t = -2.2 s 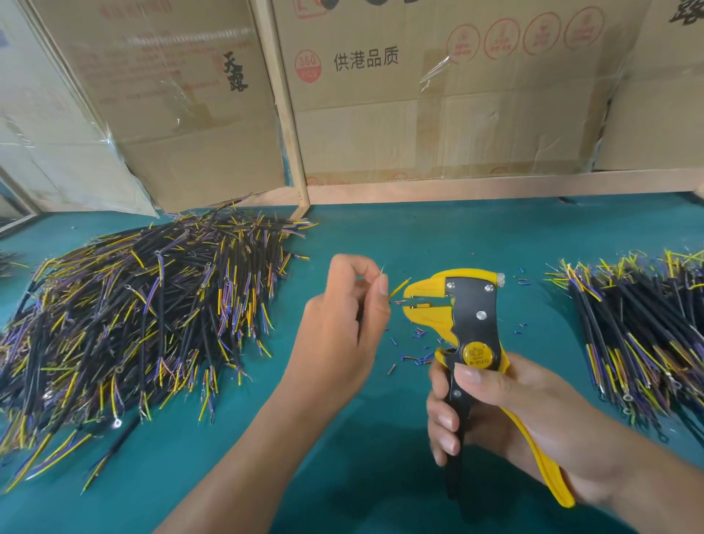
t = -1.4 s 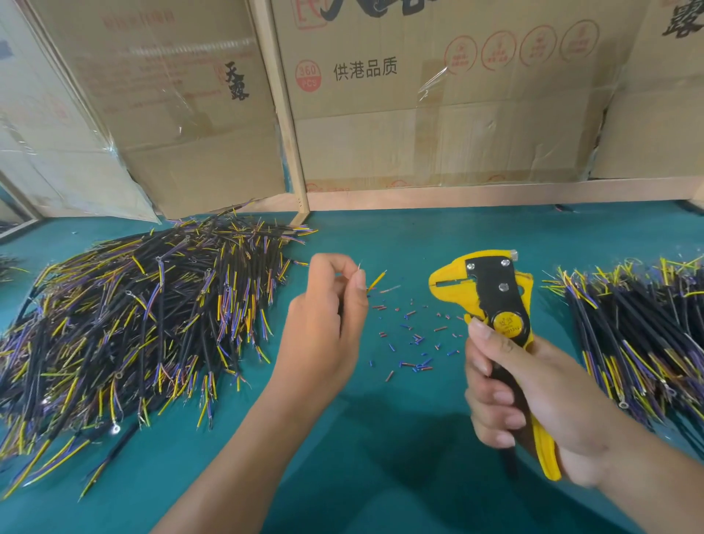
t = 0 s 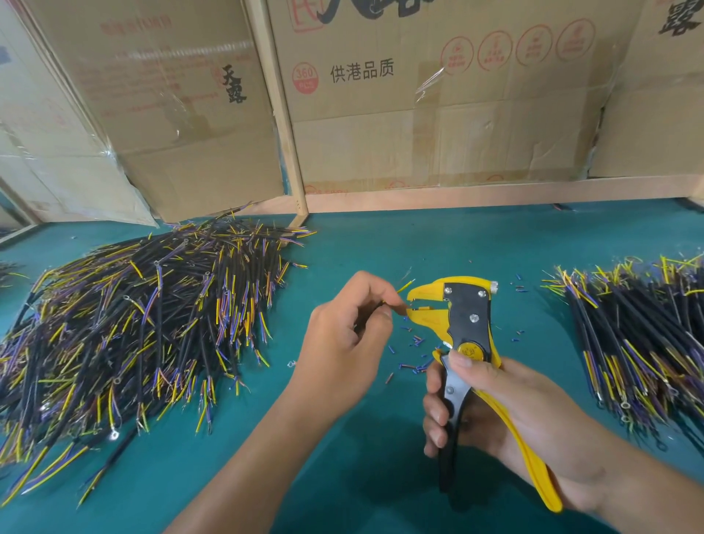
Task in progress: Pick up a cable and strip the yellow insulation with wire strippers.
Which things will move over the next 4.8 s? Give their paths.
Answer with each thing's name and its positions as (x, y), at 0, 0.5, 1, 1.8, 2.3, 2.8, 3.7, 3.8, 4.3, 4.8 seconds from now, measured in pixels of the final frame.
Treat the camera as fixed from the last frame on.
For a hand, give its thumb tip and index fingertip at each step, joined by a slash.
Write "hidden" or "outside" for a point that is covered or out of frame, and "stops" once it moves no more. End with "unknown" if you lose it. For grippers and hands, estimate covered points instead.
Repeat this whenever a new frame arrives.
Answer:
yellow and black wire stripper: (470, 353) (468, 357) (483, 348) (496, 327) (481, 360) (479, 353) (469, 336) stops
black cable with colored wires: (363, 319) (369, 320) (376, 325) (359, 316) (557, 284) hidden hidden hidden hidden hidden
black cable with colored wires: hidden hidden hidden hidden hidden hidden hidden hidden (284, 235) (315, 298)
left hand: (382, 305)/(399, 303) (393, 307)/(389, 301) (401, 316)/(404, 300) (380, 307)/(380, 316) (552, 255)/(562, 278) (587, 265)/(585, 278) (267, 266)/(261, 267) (271, 267)/(264, 266) (272, 252)/(269, 261) (313, 298)/(320, 301)
right hand: (443, 362)/(424, 393) (440, 367)/(424, 399) (443, 356)/(468, 402) (465, 322)/(455, 350) (456, 341)/(440, 362) (453, 338)/(432, 362) stops

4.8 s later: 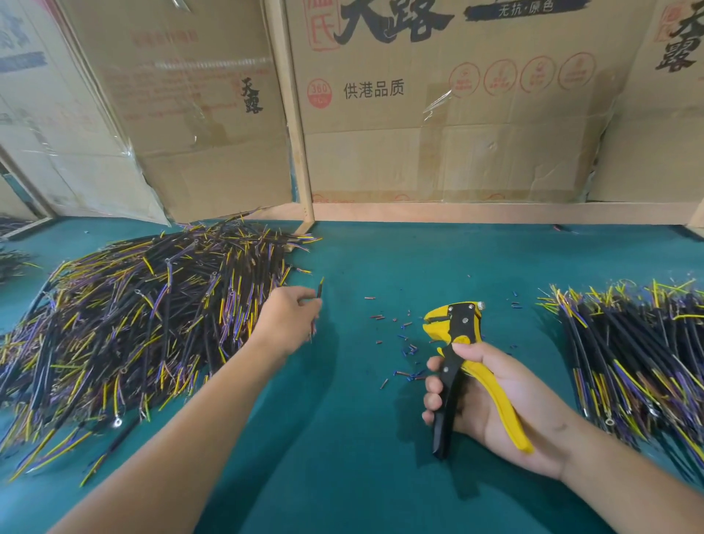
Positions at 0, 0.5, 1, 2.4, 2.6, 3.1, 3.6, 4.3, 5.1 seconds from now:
black cable with colored wires: (317, 303) (347, 311) (344, 292) (345, 381) (345, 359) (367, 330) (371, 320) (361, 330) (345, 346)
left hand: (315, 303)/(321, 306) (344, 310)/(360, 302) (341, 269)/(351, 288) (349, 393)/(352, 381) (356, 365)/(352, 357) (391, 320)/(385, 330) (383, 294)/(393, 319) (381, 299)/(389, 295) (370, 283)/(356, 313)

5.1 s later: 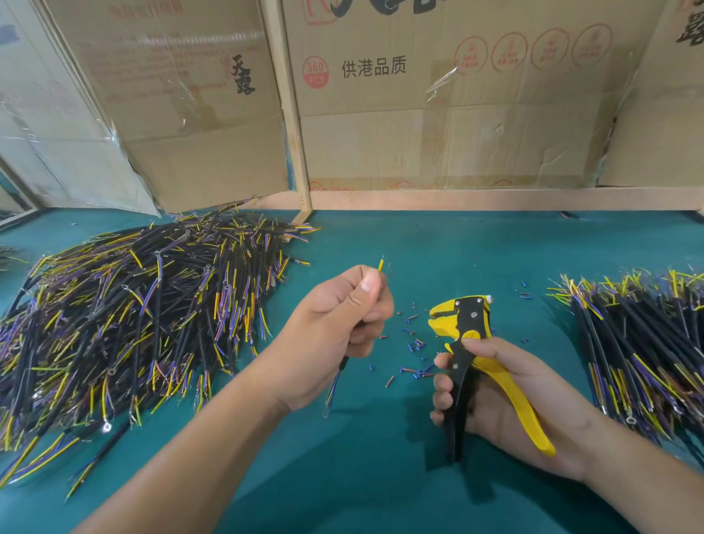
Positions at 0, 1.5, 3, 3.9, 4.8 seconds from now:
yellow and black wire stripper: (470, 341) (469, 338) (467, 381) (468, 392) (507, 340)
black cable with colored wires: (350, 344) (355, 335) (366, 315) (376, 320) (360, 299)
left hand: (376, 275)/(361, 308) (371, 290)/(392, 318) (385, 305)/(390, 308) (392, 305)/(398, 304) (363, 280)/(373, 288)
right hand: (450, 347)/(432, 367) (456, 347)/(432, 366) (438, 424)/(407, 406) (435, 406)/(419, 425) (471, 346)/(483, 389)

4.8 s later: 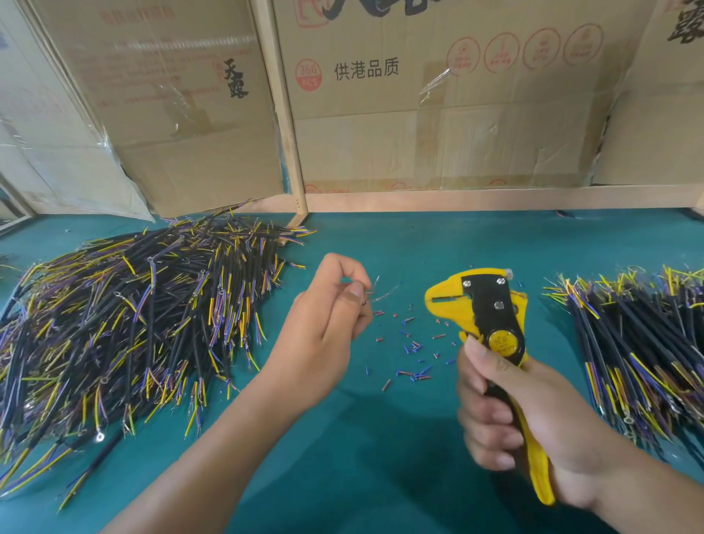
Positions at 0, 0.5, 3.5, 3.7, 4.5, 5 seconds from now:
yellow and black wire stripper: (503, 344) (470, 368) hidden (464, 346) (446, 337) (423, 343)
left hand: (356, 284)/(367, 292) (382, 304)/(381, 295) unknown
right hand: (466, 350)/(480, 393) (446, 386)/(421, 400) unknown

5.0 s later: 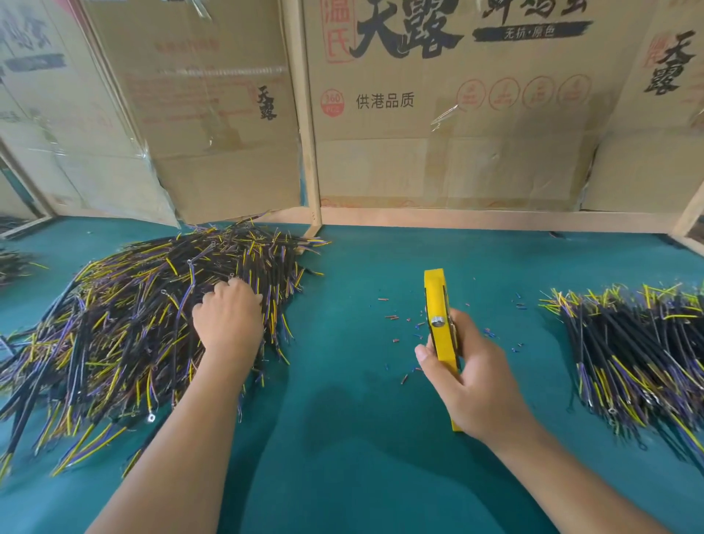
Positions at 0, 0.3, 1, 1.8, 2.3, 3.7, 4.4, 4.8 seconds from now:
yellow and black wire stripper: (443, 339) (440, 345) (461, 350) (462, 344) (462, 341) (465, 342) (475, 336) (474, 317)
black cable with colored wires: hidden hidden hidden (357, 269) (345, 268) (353, 314) (351, 290) (356, 295)
left hand: (253, 291)/(233, 295) (256, 272)/(236, 298) (235, 305)/(237, 295) (364, 281)/(356, 281) (339, 276)/(358, 262) (339, 290)/(343, 276) (360, 295)/(377, 303) (360, 282)/(372, 280)
right hand: (417, 349)/(426, 344) (480, 318)/(424, 336) (488, 309)/(465, 356) (489, 306)/(461, 350) (488, 306)/(461, 351) (485, 299)/(454, 337) (504, 297)/(455, 339) (448, 333)/(446, 316)

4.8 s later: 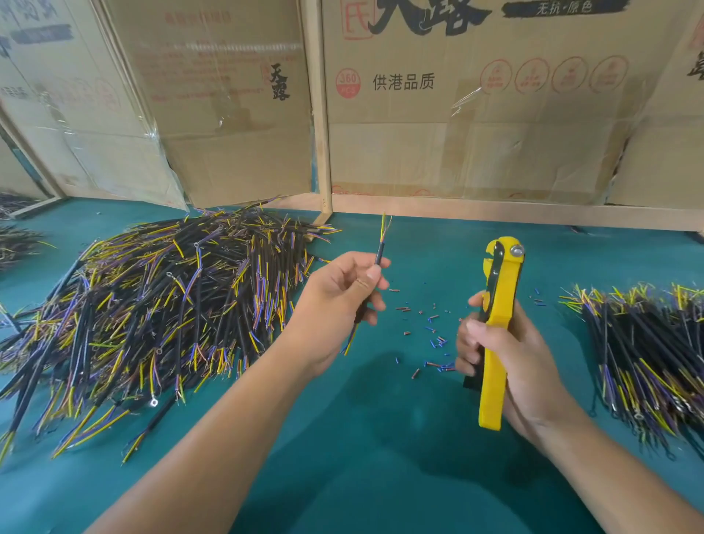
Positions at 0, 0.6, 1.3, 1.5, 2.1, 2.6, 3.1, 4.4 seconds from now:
yellow and black wire stripper: (495, 312) (468, 314) (461, 318) (461, 318) (461, 318) (461, 319) (458, 322) (462, 344)
black cable with colored wires: (368, 284) (364, 284) (361, 287) (361, 288) (363, 292) (365, 292) (371, 298) (379, 300)
left hand: (373, 270)/(386, 269) (369, 265)/(381, 255) (377, 273)/(389, 262) (376, 277)/(396, 261) (381, 280)/(386, 277) (392, 279)/(385, 283) (393, 291)/(398, 284) (401, 307)/(402, 291)
right hand: (465, 327)/(464, 309) (453, 322)/(423, 302) (448, 325)/(416, 310) (448, 326)/(415, 311) (448, 328)/(415, 313) (447, 326)/(416, 313) (444, 340)/(412, 325) (426, 350)/(402, 371)

